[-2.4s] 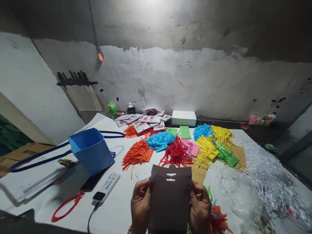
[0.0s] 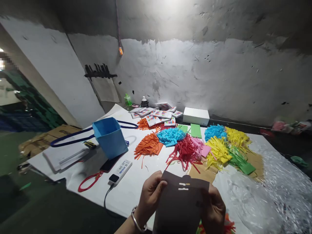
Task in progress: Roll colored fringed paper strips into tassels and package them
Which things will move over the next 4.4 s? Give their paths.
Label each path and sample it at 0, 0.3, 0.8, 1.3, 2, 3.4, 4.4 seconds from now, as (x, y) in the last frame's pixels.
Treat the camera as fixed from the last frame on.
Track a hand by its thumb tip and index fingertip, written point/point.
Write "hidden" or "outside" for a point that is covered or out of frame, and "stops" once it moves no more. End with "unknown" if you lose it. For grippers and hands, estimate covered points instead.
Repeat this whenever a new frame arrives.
printed flat packaging box: (180, 207) (182, 208) (188, 204) (187, 205) (185, 216) (182, 214) (184, 209)
left hand: (164, 182)/(165, 188) (167, 177)/(169, 183) (173, 179)/(178, 176) (174, 174)/(180, 175) (174, 182)/(178, 190) (183, 184)/(193, 177) (184, 184)/(187, 166)
right hand: (202, 191)/(202, 198) (208, 186)/(202, 196) (211, 183)/(207, 189) (210, 182)/(207, 187) (211, 193)/(202, 191) (199, 182)/(189, 172) (194, 189)/(199, 194)

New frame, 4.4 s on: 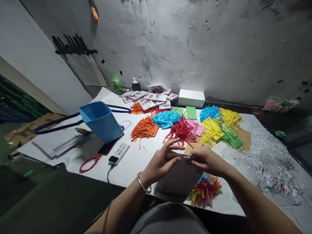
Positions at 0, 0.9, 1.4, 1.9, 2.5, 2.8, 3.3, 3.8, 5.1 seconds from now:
printed flat packaging box: (178, 178) (174, 177) (165, 177) (154, 170) (160, 162) stops
multicolored tassel bunch: (205, 190) (205, 190) (205, 190) (215, 184) (222, 183) stops
glossy tan sticker sheet: (192, 149) (192, 149) (192, 149) (192, 149) (199, 149) (196, 145) (196, 144) (197, 144) (195, 150)
left hand: (178, 158)/(181, 142) (169, 151)/(173, 158) (163, 152)/(165, 156) (158, 139)/(156, 142) (187, 156)/(185, 154) (184, 148)/(183, 152) (194, 156)/(193, 155) (194, 154)/(192, 153) (176, 155)/(175, 158)
right hand: (188, 161)/(192, 165) (197, 162)/(195, 175) (187, 162)/(180, 168) (208, 182)/(202, 175) (202, 166)/(199, 163) (206, 159)/(207, 157) (199, 158)/(198, 154) (199, 158)/(197, 154) (202, 157)/(202, 159)

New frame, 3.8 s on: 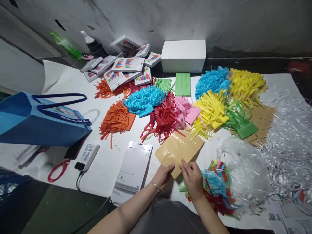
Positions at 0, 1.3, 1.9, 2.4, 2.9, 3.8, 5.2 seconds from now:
printed flat packaging box: (133, 173) (133, 173) (139, 182) (103, 227) outside outside (139, 168)
glossy tan sticker sheet: (177, 153) (175, 164) stops
left hand: (175, 164)/(175, 156) (151, 162)/(150, 164) (139, 152)/(135, 147) (100, 185)/(107, 176) outside outside (160, 177)/(163, 162)
right hand: (182, 166)/(181, 159) (184, 173)/(184, 173) (155, 194)/(158, 194) (134, 224)/(141, 217) outside outside (208, 188)/(212, 177)

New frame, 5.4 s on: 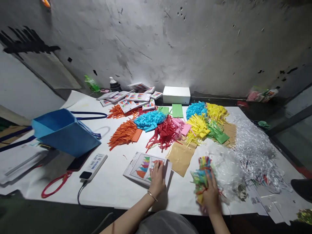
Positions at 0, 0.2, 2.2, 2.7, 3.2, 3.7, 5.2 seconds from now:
printed flat packaging box: (147, 170) (146, 169) (165, 201) (167, 199) (163, 178) (167, 177) (157, 185)
multicolored tassel bunch: (206, 183) (176, 183) hidden hidden hidden hidden hidden
left hand: (160, 180)/(164, 163) (158, 176)/(159, 160) (139, 205)/(152, 190) (142, 207)/(152, 195) unknown
right hand: (206, 187)/(204, 170) (181, 192)/(168, 182) unknown

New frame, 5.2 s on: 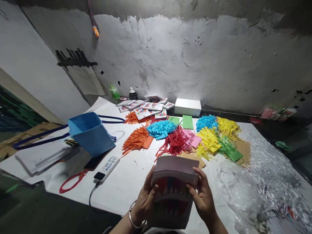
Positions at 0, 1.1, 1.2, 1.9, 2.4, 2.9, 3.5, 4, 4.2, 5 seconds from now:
printed flat packaging box: (173, 194) (176, 199) (176, 199) (180, 210) (180, 214) (179, 215) (181, 210) (181, 210) (181, 210) (182, 208)
left hand: (156, 185)/(154, 166) (160, 183)/(160, 187) (159, 185)/(160, 187) (166, 213)/(173, 210) (171, 213)/(174, 200) (169, 205)/(174, 200) (177, 199)/(176, 182) (177, 188)/(174, 176) (175, 185)/(173, 176) (188, 197)/(192, 200)
right hand: (190, 185)/(193, 168) (195, 193)/(197, 191) (196, 194)/(200, 194) (202, 210)/(201, 216) (198, 213)/(193, 207) (199, 210)/(190, 202) (187, 200)/(177, 191) (185, 196)/(177, 191) (184, 198)/(176, 192) (191, 194)/(184, 191)

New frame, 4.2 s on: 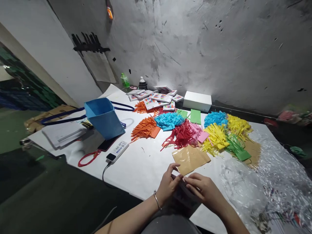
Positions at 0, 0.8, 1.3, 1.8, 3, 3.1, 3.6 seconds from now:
printed flat packaging box: (185, 197) (187, 195) (189, 197) (189, 199) (152, 184) stops
left hand: (182, 174)/(179, 166) (194, 186)/(198, 190) (194, 184)/(194, 188) (194, 186)/(195, 191) (168, 154)/(165, 159) (172, 159)/(170, 162) (175, 162)/(174, 161)
right hand: (190, 186)/(182, 180) (198, 184)/(190, 180) (200, 188)/(192, 180) (200, 195)/(193, 183) (188, 172)/(191, 165) (188, 172)/(191, 165) (191, 169)/(195, 168)

